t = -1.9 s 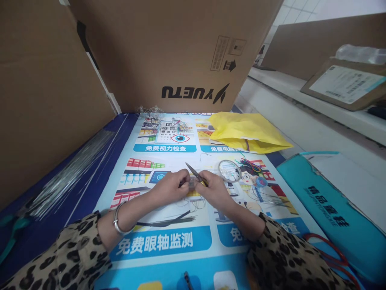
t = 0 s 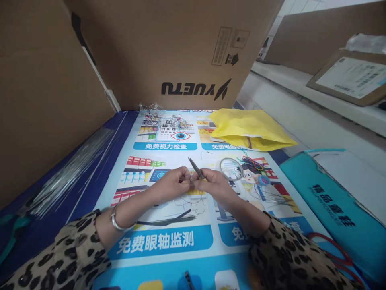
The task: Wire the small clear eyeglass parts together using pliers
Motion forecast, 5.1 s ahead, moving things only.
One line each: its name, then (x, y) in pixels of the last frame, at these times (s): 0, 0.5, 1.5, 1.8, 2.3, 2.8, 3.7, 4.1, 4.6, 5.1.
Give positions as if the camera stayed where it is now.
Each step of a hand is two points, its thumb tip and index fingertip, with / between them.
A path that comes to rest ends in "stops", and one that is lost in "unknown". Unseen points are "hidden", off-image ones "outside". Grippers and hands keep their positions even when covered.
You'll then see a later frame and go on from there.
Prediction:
left hand: (190, 184)/(187, 183) (188, 188)/(194, 186) (193, 177)/(190, 184) (191, 172)/(191, 181) (190, 177)/(193, 181) (190, 181)/(190, 183) (192, 182)/(190, 185) (190, 181)/(190, 183) (187, 180)/(187, 182) (187, 186)/(186, 187)

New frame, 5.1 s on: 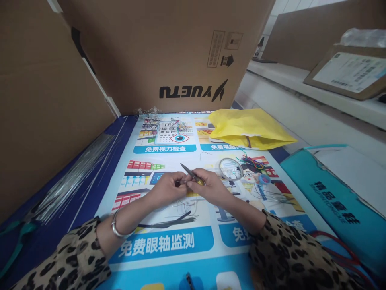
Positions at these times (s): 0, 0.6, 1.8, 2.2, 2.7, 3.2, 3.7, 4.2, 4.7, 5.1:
yellow-handled needle-nose pliers: (193, 175) (195, 174) (200, 179) (198, 180) (198, 181) (198, 181) (200, 181) (199, 183) (197, 190) (196, 191)
small wire eyeglass-like frame: (188, 186) (189, 187) (184, 182) (183, 185) (183, 185) (183, 185) (184, 184) (183, 189) (181, 197) (180, 197)
left hand: (186, 187)/(185, 189) (186, 188)/(185, 191) (182, 180)/(184, 183) (183, 181)/(184, 185) (181, 181)/(183, 185) (182, 183)/(181, 186) (184, 180)/(183, 184) (185, 188)/(182, 193) (181, 195)/(181, 199) (178, 196)/(180, 199)
right hand: (190, 183)/(187, 181) (192, 183)/(191, 183) (204, 181)/(201, 180) (206, 178)/(204, 181) (206, 178)/(205, 182) (206, 180)/(205, 183) (201, 183)/(200, 182) (202, 184)/(199, 184) (200, 190)/(195, 189) (198, 192)/(199, 191)

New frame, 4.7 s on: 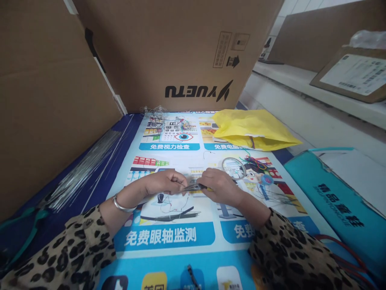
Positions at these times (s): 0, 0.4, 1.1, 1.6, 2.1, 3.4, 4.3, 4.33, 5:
yellow-handled needle-nose pliers: (200, 187) (199, 188) (204, 175) (206, 175) (205, 176) (207, 167) (199, 170) stops
small wire eyeglass-like frame: (184, 193) (183, 193) (184, 172) (186, 170) (187, 173) (189, 176) (183, 178) (183, 178) (186, 184)
left hand: (185, 191)/(184, 195) (181, 192)/(183, 195) (184, 163)/(188, 169) (182, 160)/(187, 169) (184, 163)/(186, 173) (188, 172)/(185, 178) (181, 171)/(176, 170) (180, 171)/(177, 170) (178, 184)/(180, 188)
right hand: (203, 187)/(198, 186) (201, 189)/(201, 189) (202, 178)/(207, 182) (201, 179)/(204, 184) (202, 182)/(204, 185) (200, 173)/(199, 170) (198, 174)/(202, 176) stops

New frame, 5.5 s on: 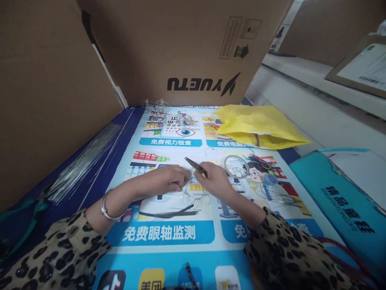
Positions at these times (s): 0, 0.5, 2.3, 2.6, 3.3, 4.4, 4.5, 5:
yellow-handled needle-nose pliers: (200, 169) (206, 170) (201, 193) (203, 186) (196, 174) (195, 158) stops
small wire eyeglass-like frame: (189, 186) (190, 185) (182, 190) (187, 186) (186, 182) (181, 178) stops
left hand: (183, 187)/(179, 193) (181, 186)/(180, 187) (178, 197)/(182, 201) unknown
right hand: (198, 172)/(200, 175) (202, 176)/(202, 175) (201, 204)/(201, 208) (201, 197)/(197, 196) (194, 185)/(191, 185) (186, 168)/(190, 168) stops

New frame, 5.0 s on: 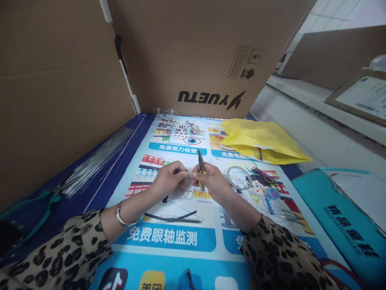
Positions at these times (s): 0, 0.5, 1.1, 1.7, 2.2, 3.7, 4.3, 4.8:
yellow-handled needle-nose pliers: (201, 164) (201, 165) (198, 173) (197, 177) (196, 176) (196, 177) (198, 181) (197, 176)
left hand: (189, 173)/(186, 176) (190, 173)/(185, 175) (178, 160)/(174, 163) (178, 162)/(174, 165) (179, 163)/(174, 166) (178, 164)/(174, 166) (182, 165)/(177, 168) (179, 163)/(172, 166)
right hand: (192, 173)/(196, 173) (193, 173)/(196, 173) (203, 175)/(199, 170) (201, 175)/(197, 171) (201, 176)/(197, 171) (201, 177)/(197, 172) (197, 185)/(199, 186) (201, 176)/(198, 174)

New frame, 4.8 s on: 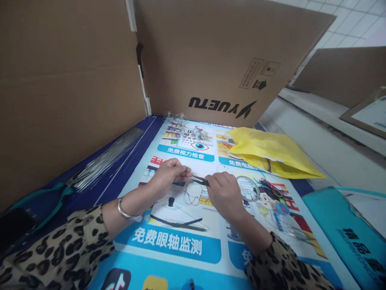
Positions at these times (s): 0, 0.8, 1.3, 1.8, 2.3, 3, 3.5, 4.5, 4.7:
yellow-handled needle-nose pliers: (205, 182) (198, 187) (198, 187) (199, 188) (200, 192) (210, 184) stops
left hand: (189, 167)/(182, 170) (191, 173)/(186, 175) (192, 174)/(185, 176) (192, 173)/(185, 175) (196, 175)/(191, 180) (194, 175)/(195, 180) (191, 177)/(191, 173) (190, 174)/(189, 177) (190, 173)/(189, 177)
right hand: (209, 182)/(206, 180) (204, 186)/(200, 180) (203, 187)/(200, 181) (204, 188)/(200, 184) (201, 195)/(201, 197) (209, 188)/(212, 190) (214, 188)/(216, 188) (211, 187)/(211, 183) (211, 186)/(211, 183)

